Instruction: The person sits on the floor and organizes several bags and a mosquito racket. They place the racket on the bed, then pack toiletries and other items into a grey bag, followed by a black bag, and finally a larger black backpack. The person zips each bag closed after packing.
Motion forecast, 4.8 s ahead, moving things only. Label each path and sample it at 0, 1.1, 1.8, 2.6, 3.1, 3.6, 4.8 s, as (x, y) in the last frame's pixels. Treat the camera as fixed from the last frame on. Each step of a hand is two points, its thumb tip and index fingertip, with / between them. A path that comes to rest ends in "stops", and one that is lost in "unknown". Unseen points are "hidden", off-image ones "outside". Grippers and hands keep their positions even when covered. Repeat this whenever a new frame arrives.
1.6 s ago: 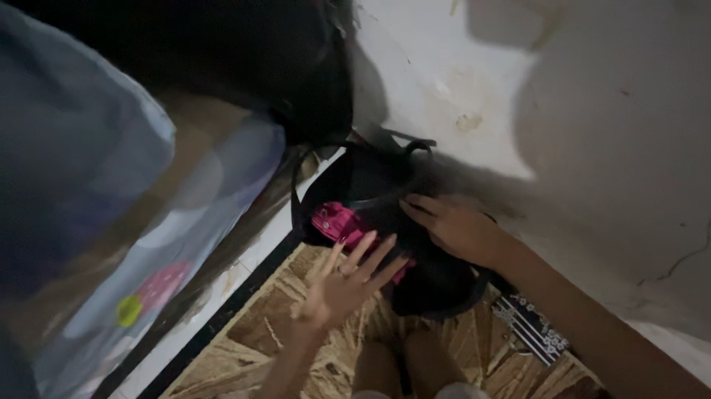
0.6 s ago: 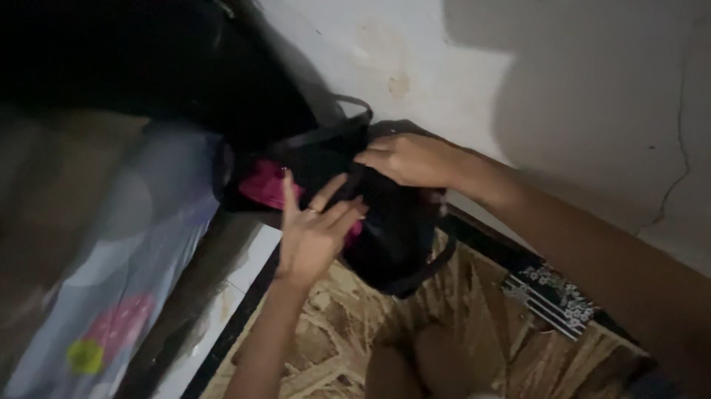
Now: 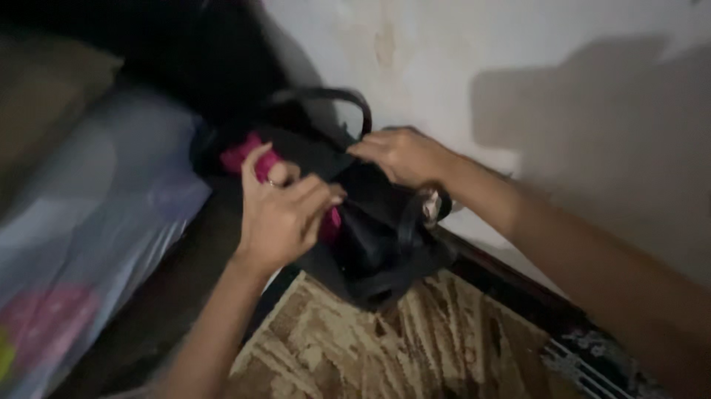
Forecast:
black handbag with pink contents: (328, 211) (325, 170) (313, 174) (301, 137) (434, 225) stops
left hand: (329, 202)/(337, 198) (316, 150)/(323, 142) (302, 173)/(309, 152) (335, 188)/(285, 185) (394, 241)/(338, 201) outside outside
right hand: (376, 159)/(355, 151) (374, 150)/(349, 122) (356, 122)/(342, 118) (328, 216)/(387, 145) (484, 283)/(557, 227) outside outside

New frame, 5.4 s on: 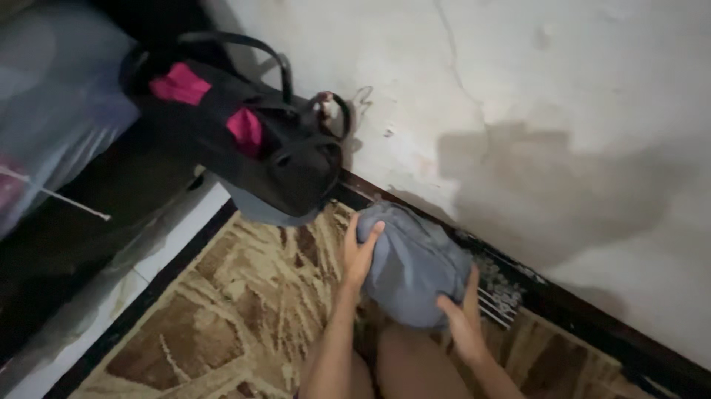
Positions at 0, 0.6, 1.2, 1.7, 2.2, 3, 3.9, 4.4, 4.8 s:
small grey toiletry pouch: (413, 266) (366, 197) (367, 208) (367, 208) hidden hidden hidden hidden hidden
black and white floral pouch: (494, 294) (494, 294) (470, 291) outside outside outside outside stops
left hand: (379, 224)/(365, 213) (333, 192)/(325, 171) (390, 263)/(378, 242) (536, 363)/(541, 320) outside outside outside outside outside
right hand: (435, 294)/(467, 254) (373, 219)/(407, 196) (507, 293)/(537, 299) outside outside outside outside outside outside

